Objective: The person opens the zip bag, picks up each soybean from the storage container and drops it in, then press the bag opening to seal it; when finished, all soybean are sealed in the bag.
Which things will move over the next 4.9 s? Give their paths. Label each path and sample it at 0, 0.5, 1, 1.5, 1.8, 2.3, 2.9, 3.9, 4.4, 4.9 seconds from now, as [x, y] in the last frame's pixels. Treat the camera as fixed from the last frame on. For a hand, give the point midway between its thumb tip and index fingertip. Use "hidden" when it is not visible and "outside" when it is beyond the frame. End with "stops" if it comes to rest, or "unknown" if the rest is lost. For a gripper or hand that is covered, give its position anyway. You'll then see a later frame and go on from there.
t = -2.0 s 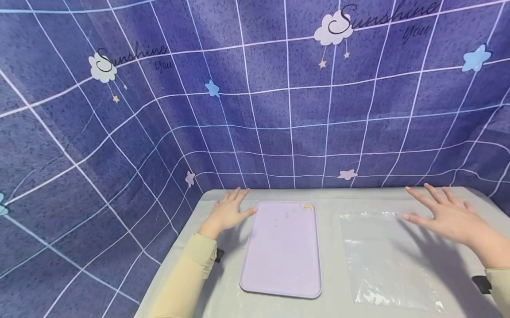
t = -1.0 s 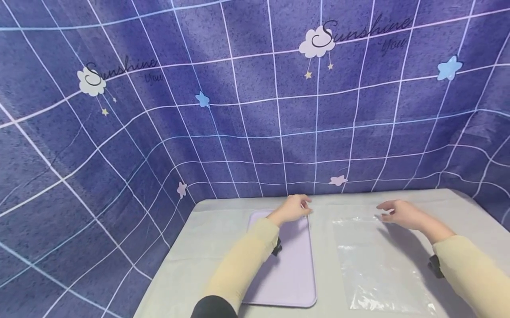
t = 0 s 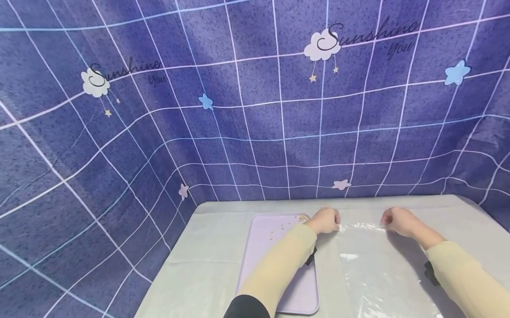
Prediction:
clear plastic zip bag: [382, 270] [379, 267] [379, 268] [375, 272] [372, 269] [374, 266] [361, 253] [370, 260] [374, 264] [372, 264]
left hand: [332, 226] [343, 218] [343, 224] [344, 225] [346, 227] [343, 223] [321, 208] [336, 219] [330, 215] [269, 227]
right hand: [379, 227] [370, 216] [369, 214] [353, 225] [348, 225] [350, 228] [358, 242] [356, 220] [358, 224] [361, 225]

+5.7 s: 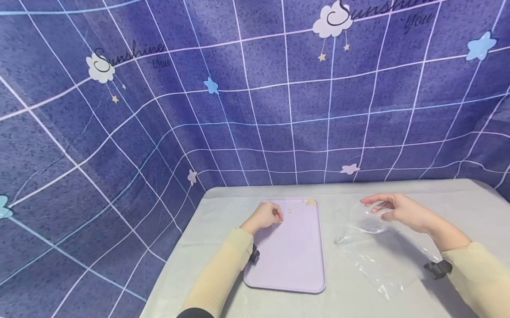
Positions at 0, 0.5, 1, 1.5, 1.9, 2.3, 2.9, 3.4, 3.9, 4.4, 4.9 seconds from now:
clear plastic zip bag: [378, 248] [377, 249] [375, 248] [371, 248] [365, 244] stops
soybean: [281, 222] [327, 205] [368, 212] hidden hidden hidden hidden hidden hidden hidden hidden
soybean: [279, 216] [279, 216] [279, 216] [280, 216] [280, 216] [281, 216] [318, 201] [365, 202] hidden hidden hidden
left hand: [277, 221] [322, 206] [359, 215] [331, 191] [282, 205] [277, 216] [312, 200] [358, 203] [347, 195] [289, 197] [285, 208]

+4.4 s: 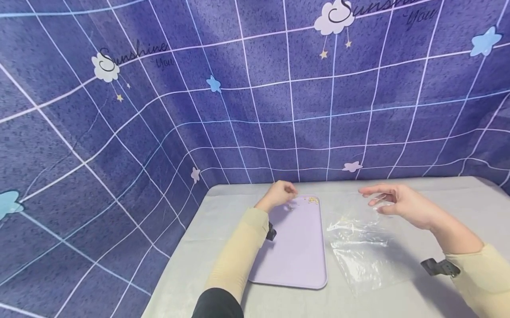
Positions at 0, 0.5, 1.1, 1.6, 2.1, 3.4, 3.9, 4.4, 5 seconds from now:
soybean: hidden [292, 207] [327, 190] [360, 203] hidden hidden hidden hidden hidden
soybean: hidden hidden hidden hidden hidden [321, 197] [359, 202] hidden hidden
left hand: [291, 194] [287, 206] [321, 190] [355, 202] [315, 189] [316, 198] [351, 204] [349, 196] [304, 193]

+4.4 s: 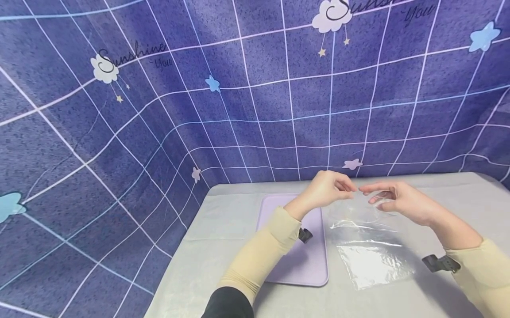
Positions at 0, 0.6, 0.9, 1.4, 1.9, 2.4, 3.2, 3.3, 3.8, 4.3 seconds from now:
soybean: hidden hidden hidden [302, 203] [317, 193] [356, 194] hidden hidden hidden hidden
left hand: [348, 194] [304, 191] [296, 200] [296, 202] [312, 192] [349, 195] [332, 182] [317, 181] [301, 196] [306, 200]

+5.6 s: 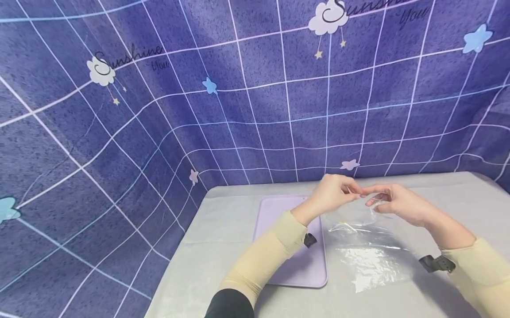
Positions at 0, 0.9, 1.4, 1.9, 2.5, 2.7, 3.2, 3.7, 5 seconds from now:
soybean: hidden hidden hidden [314, 199] [359, 201] hidden hidden hidden hidden
soybean: hidden hidden hidden hidden hidden hidden hidden [306, 199] [357, 200]
left hand: [354, 194] [305, 197] [306, 201] [310, 196] [353, 200] [356, 202] [314, 185] [300, 197] [352, 200]

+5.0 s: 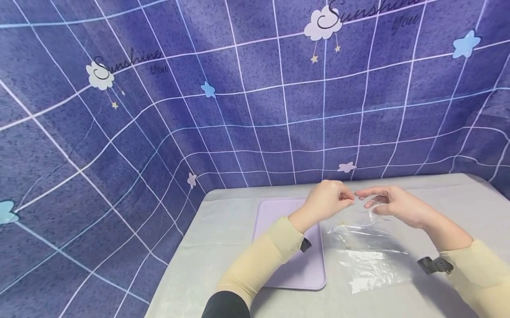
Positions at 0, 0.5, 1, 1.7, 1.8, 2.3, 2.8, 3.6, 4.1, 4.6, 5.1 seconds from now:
soybean: hidden hidden hidden hidden hidden [312, 201] [347, 200] hidden hidden hidden hidden
left hand: [349, 201] [348, 197] [307, 189] [301, 201] [301, 202] [306, 199] [340, 199] [327, 179] [306, 197] [307, 202] [310, 196]

